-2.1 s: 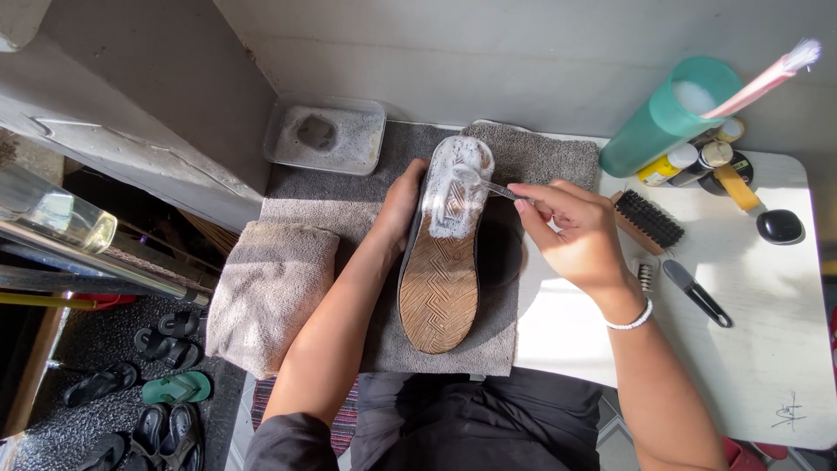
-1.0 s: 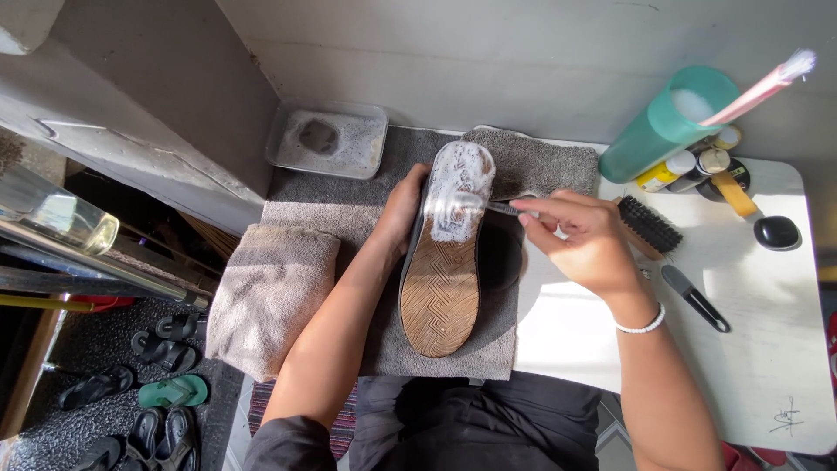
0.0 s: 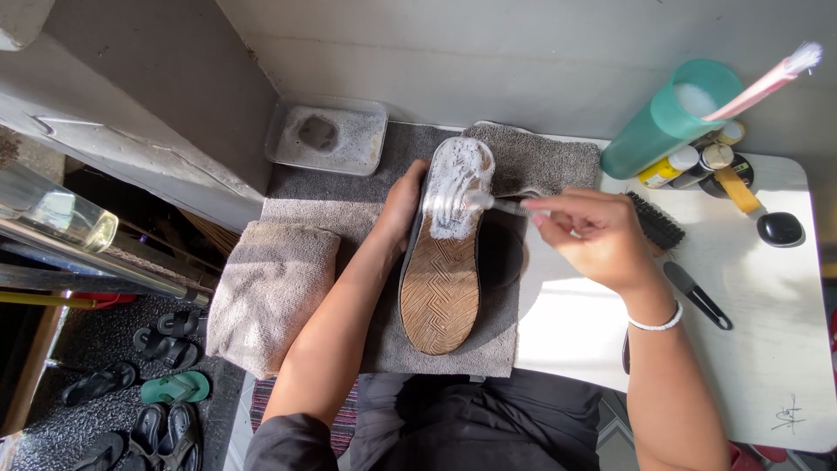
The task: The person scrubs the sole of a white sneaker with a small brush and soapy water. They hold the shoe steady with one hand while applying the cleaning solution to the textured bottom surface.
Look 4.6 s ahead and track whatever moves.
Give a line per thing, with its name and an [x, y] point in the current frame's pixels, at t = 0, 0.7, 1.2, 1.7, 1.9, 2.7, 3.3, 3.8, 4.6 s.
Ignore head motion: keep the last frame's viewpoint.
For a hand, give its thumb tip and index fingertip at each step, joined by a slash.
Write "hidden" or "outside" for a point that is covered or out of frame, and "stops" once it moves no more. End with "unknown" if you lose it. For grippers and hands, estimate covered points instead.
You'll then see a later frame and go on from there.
small clear-handled toothbrush: [513, 208] [518, 198] [502, 202] [498, 220] [509, 192] [503, 205] [506, 212] [532, 186] [512, 215]
right hand: [544, 215]/[525, 203] [544, 211]/[532, 198] [525, 211]/[511, 199] [522, 224]/[511, 214] [531, 202]/[521, 188] [526, 212]/[514, 200] [530, 218]/[516, 205] [554, 194]/[550, 187] [537, 219]/[524, 208]

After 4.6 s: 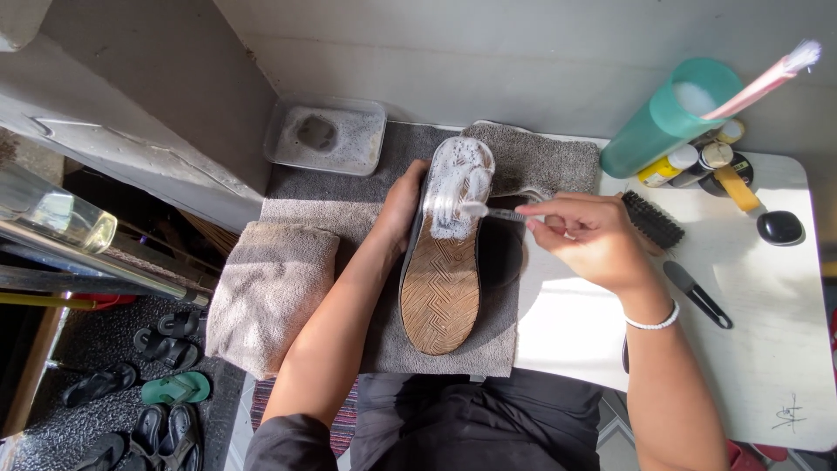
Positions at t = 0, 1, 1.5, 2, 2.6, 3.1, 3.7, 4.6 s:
small clear-handled toothbrush: [510, 215] [494, 226] [517, 193] [502, 212] [504, 225] [512, 209] [504, 207] [495, 211]
right hand: [535, 219]/[522, 208] [515, 233]/[504, 229] [537, 209]/[529, 199] [529, 221]/[518, 214] [525, 233]/[514, 227] [538, 220]/[529, 214] [530, 218]/[518, 211] [516, 219]/[507, 212]

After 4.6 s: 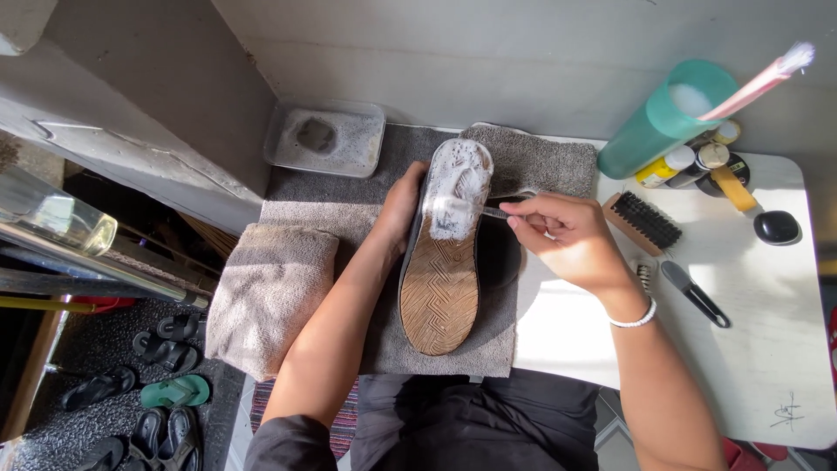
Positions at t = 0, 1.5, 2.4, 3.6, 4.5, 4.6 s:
left hand: [442, 161]/[448, 181] [432, 151]/[420, 173] outside [404, 153]/[436, 200] [418, 166]/[414, 197] [421, 162]/[419, 194]

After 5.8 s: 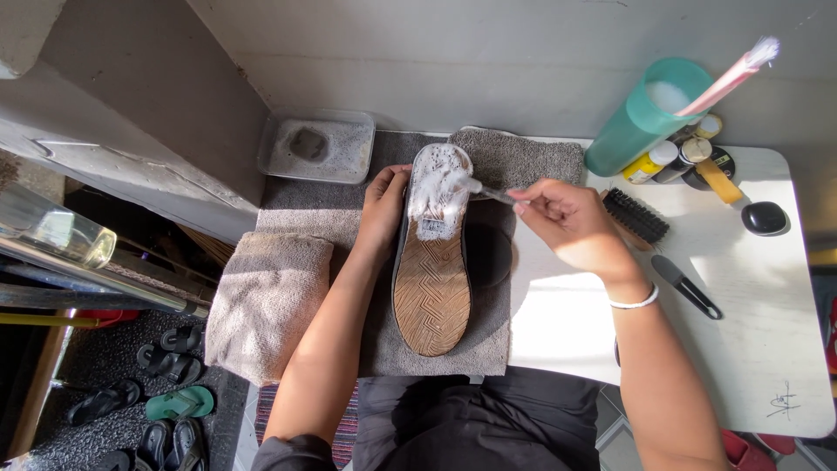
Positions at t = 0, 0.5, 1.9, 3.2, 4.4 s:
small clear-handled toothbrush: [504, 198] [492, 217] [474, 225] [467, 203] [480, 189]
right hand: [517, 218]/[506, 214] [518, 219]/[509, 213] [500, 221]/[491, 218] [486, 214]/[479, 214] [511, 193]/[502, 193]

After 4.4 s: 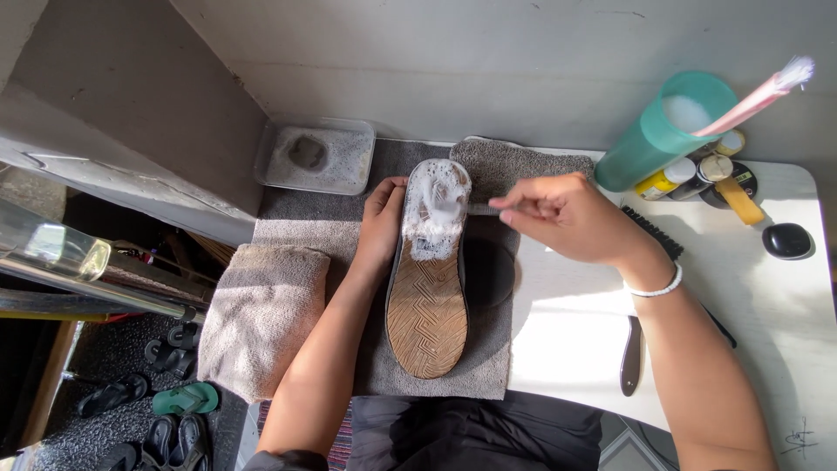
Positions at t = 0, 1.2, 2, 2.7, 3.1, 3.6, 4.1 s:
small clear-handled toothbrush: [480, 209] [494, 218] [497, 221] [495, 191] [490, 189] [470, 224] [467, 208]
right hand: [513, 215]/[503, 214] [522, 215]/[512, 211] [525, 218]/[514, 215] [514, 211]/[507, 209] [514, 207]/[504, 205] [497, 220]/[490, 222] [489, 221]/[481, 222]

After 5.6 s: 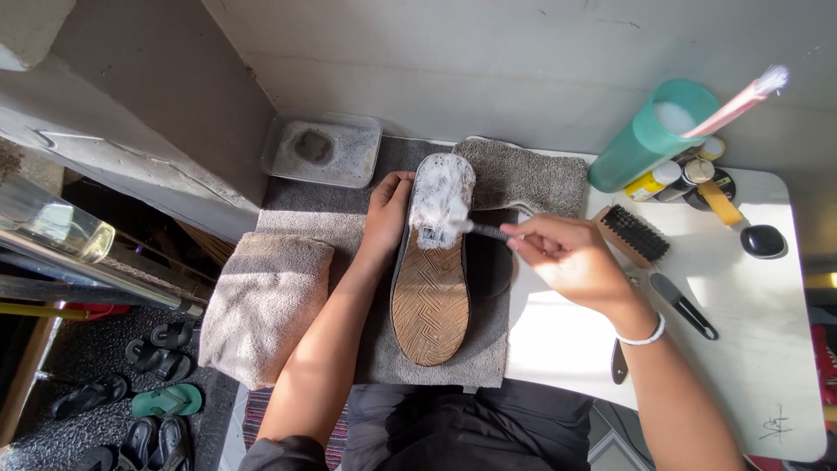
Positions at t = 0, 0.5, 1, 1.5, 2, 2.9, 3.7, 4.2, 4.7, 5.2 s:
small clear-handled toothbrush: [492, 232] [493, 222] [510, 194] [492, 219] [490, 223] [489, 227] [490, 204] [515, 205] [494, 214] [519, 203]
right hand: [525, 236]/[511, 229] [518, 228]/[507, 227] [519, 213]/[513, 212] [516, 227]/[510, 225] [513, 230]/[508, 231] [509, 233]/[505, 234] [511, 213]/[508, 217] [529, 213]/[527, 211] [514, 225]/[508, 227] [538, 217]/[535, 218]

